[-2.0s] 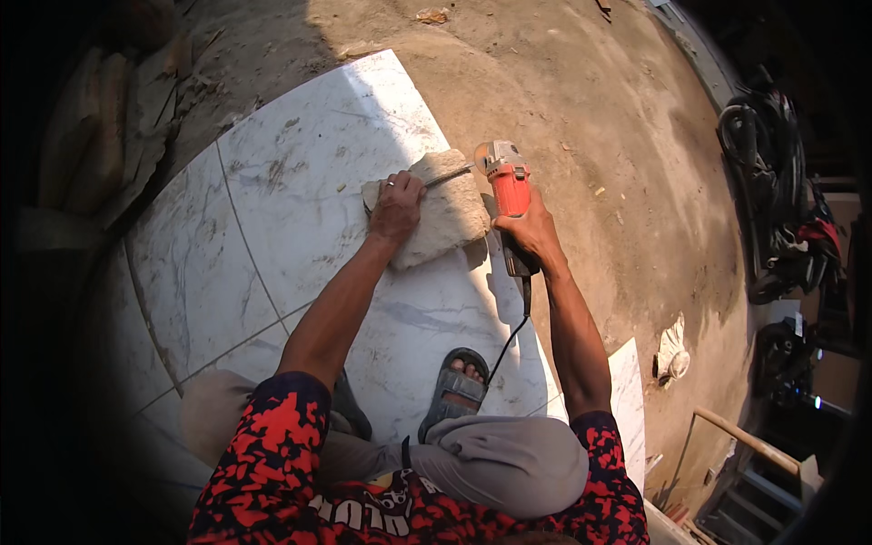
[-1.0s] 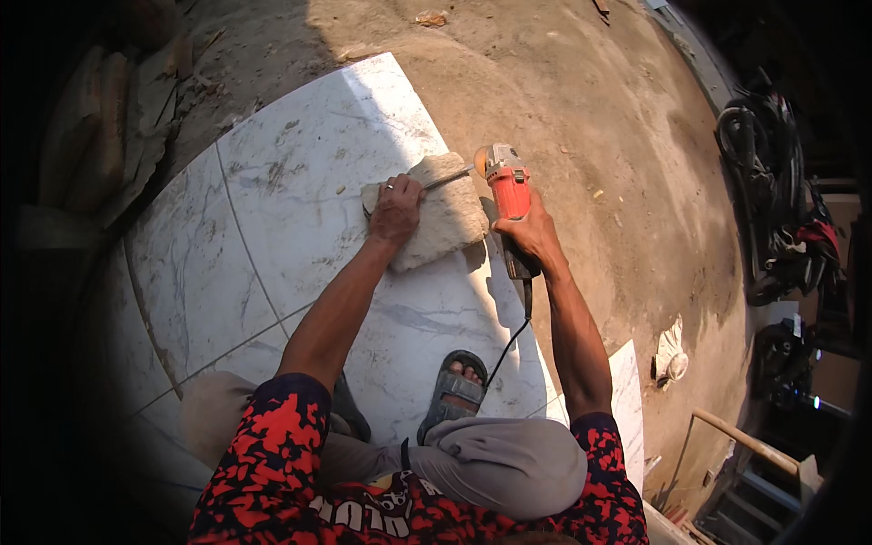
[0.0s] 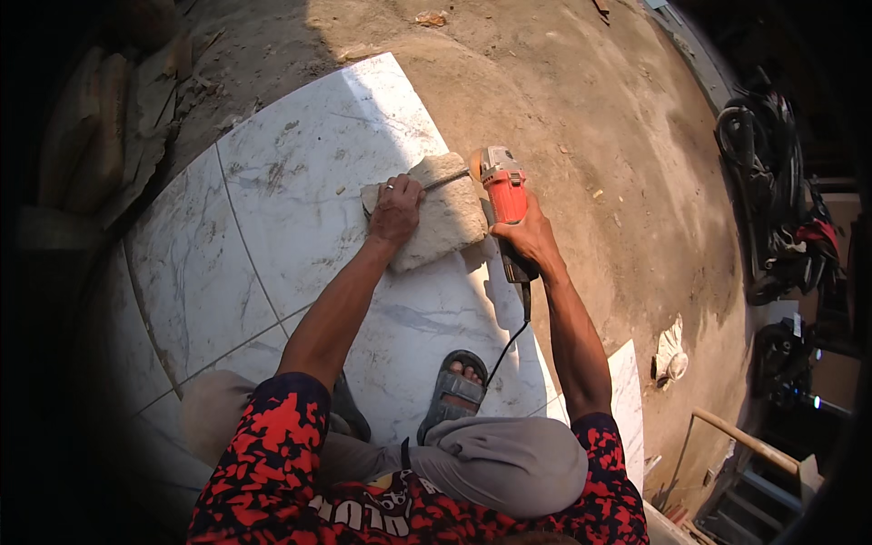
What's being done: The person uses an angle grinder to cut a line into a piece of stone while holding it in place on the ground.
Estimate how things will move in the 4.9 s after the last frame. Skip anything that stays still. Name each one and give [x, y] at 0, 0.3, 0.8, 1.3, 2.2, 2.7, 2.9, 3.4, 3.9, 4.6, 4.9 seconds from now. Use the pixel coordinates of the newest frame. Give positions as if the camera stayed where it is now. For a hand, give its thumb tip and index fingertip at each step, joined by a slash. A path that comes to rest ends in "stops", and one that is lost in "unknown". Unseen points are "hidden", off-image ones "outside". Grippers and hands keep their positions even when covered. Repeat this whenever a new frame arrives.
red corded angle grinder: [508, 202] [508, 201] [512, 198] [511, 197] [565, 283] [567, 292] [549, 263] [516, 217] stops
thin metal chisel: [441, 181] [442, 180] [443, 181] [445, 180] [444, 182] [445, 184] [442, 188] [445, 196] stops
left hand: [421, 194]/[418, 192] [422, 193]/[420, 191] [424, 193]/[421, 192] [424, 194]/[422, 192] [424, 194]/[421, 190] [421, 204]/[426, 196] [419, 207]/[425, 196] [427, 216]/[427, 206] [426, 216]/[430, 208] stops
right hand: [499, 228]/[524, 188] [500, 228]/[525, 189] [502, 224]/[527, 185] [501, 226]/[526, 185] [553, 299]/[561, 277] [558, 308]/[565, 283] [531, 283]/[552, 248] [502, 239]/[528, 199] stops

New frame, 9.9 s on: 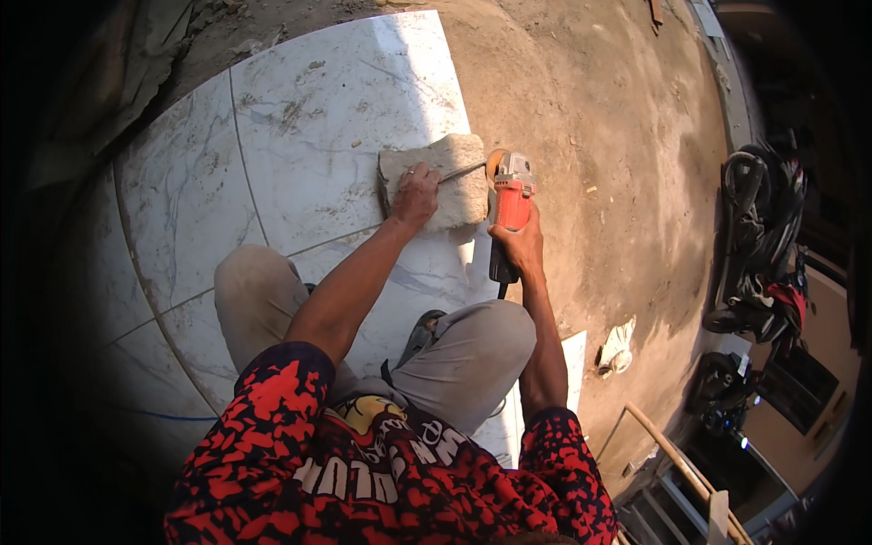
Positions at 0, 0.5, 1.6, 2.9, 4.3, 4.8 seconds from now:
red corded angle grinder: [512, 211] [509, 211] [510, 210] [514, 206] [534, 221] [519, 207]
right hand: [495, 227]/[527, 197] [493, 228]/[526, 196] [494, 227]/[526, 196] [495, 223]/[528, 194] [515, 233]/[543, 209] [501, 223]/[534, 194]

